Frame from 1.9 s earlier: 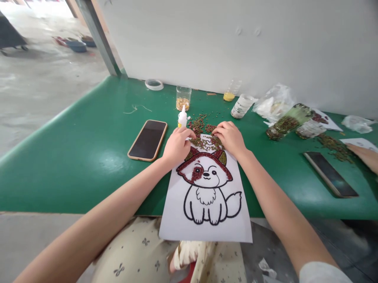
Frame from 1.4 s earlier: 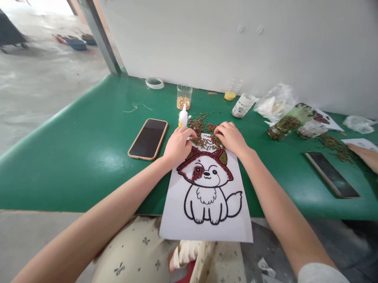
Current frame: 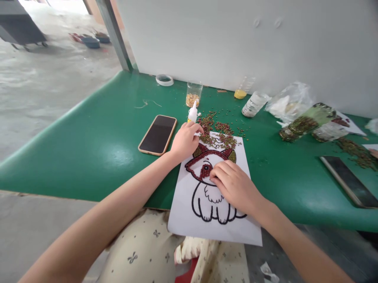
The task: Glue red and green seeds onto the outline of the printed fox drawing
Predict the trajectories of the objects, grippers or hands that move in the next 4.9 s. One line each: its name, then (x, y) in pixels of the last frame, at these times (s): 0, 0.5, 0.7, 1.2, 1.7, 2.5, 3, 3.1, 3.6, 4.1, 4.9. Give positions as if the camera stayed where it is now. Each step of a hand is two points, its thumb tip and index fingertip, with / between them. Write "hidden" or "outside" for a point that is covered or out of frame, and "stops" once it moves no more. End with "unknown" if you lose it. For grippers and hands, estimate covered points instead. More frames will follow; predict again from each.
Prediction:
red seed: hidden hidden hidden hidden hidden hidden hidden hidden (220, 127) (219, 128) (212, 179)
right hand: (214, 177)/(213, 182) (212, 176)/(213, 181) (211, 177)/(211, 181) (212, 177)/(210, 181) (209, 175)/(210, 178) (231, 142)/(226, 147) (231, 124)/(230, 127) (230, 125)/(231, 128) (226, 127)/(220, 129) (223, 126)/(219, 130) (216, 177)/(215, 181)

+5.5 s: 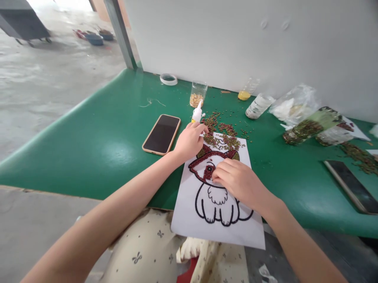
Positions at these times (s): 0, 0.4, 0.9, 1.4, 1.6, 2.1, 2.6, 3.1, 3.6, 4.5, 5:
left hand: (197, 137)/(208, 135) (197, 137)/(208, 135) (197, 137)/(208, 135) (197, 137)/(207, 135) (197, 137)/(208, 135) (197, 137)/(208, 135) (197, 137)/(208, 135) (197, 137)/(208, 135) (196, 136)/(207, 134) (189, 132)/(198, 135) (189, 132)/(197, 134)
right hand: (214, 177)/(217, 182) (215, 175)/(217, 180) (217, 175)/(219, 180) (216, 177)/(216, 183) (218, 176)/(217, 181) (216, 177)/(216, 183) (216, 177)/(215, 182) (215, 176)/(215, 181) (238, 143)/(233, 148) (233, 134)/(223, 128) (228, 133)/(225, 134)

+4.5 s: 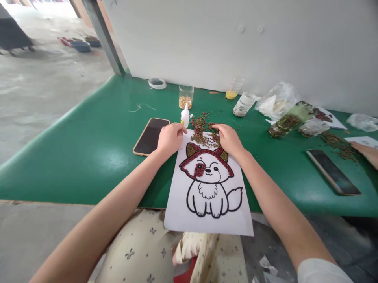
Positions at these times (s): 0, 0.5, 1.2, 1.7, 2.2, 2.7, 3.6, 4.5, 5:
red seed: hidden (213, 131) (213, 133) (208, 151) (203, 178) (200, 178) (201, 178) (197, 176) hidden
right hand: (221, 133)/(211, 128) (217, 132)/(213, 133) (216, 133)/(215, 135) (210, 149)/(209, 152) (205, 178)/(205, 181) (202, 177)/(201, 181) (204, 176)/(203, 182) (200, 176)/(199, 179) (205, 176)/(199, 174)

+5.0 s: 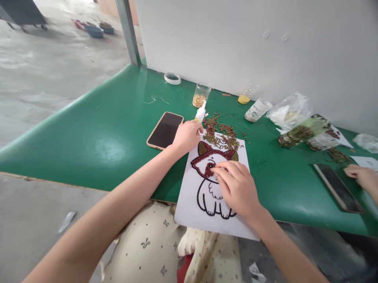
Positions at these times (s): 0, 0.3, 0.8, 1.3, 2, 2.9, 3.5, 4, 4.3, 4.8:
right hand: (218, 175)/(211, 172) (217, 182)/(207, 175) (218, 185)/(208, 177) (219, 179)/(211, 174) (213, 171)/(209, 177) (214, 170)/(209, 176) (217, 166)/(212, 171) stops

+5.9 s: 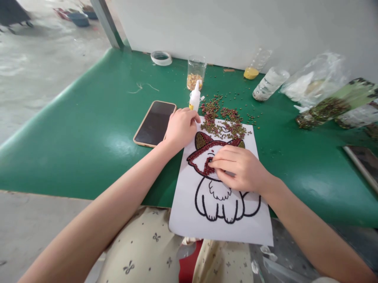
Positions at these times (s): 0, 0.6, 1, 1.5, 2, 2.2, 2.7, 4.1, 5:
left hand: (191, 122)/(199, 125) (191, 121)/(199, 125) (191, 122)/(200, 125) (191, 122)/(199, 125) (192, 122)/(199, 124) (192, 122)/(199, 124) (191, 121)/(199, 124) (177, 115)/(184, 96) (182, 118)/(188, 108)
right hand: (218, 167)/(209, 170) (216, 166)/(208, 169) (215, 167)/(208, 171) (213, 168)/(208, 171) (213, 168)/(208, 171) (213, 168)/(208, 170) (232, 138)/(232, 140) (257, 121)/(255, 128) (258, 118)/(257, 124)

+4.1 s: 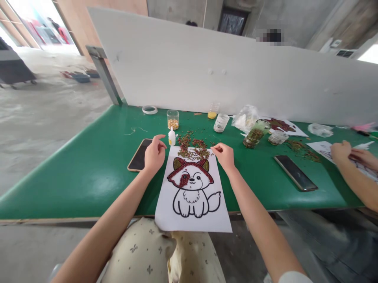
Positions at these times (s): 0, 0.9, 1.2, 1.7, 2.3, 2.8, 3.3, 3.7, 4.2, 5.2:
left hand: (161, 149)/(165, 137) (165, 150)/(168, 144) (164, 150)/(166, 145) (164, 149)/(169, 148) (167, 149)/(170, 150) (166, 148)/(169, 150) (165, 148)/(169, 150) (164, 147)/(168, 149) (164, 147)/(168, 149) (168, 147)/(171, 151)
right hand: (213, 147)/(214, 152) (215, 145)/(216, 149) (216, 143)/(214, 148) (212, 147)/(212, 150) (213, 145)/(212, 148) (214, 146)/(212, 147) (216, 142)/(216, 147) (227, 141)/(227, 149) (230, 141)/(229, 148) (213, 143)/(209, 144)

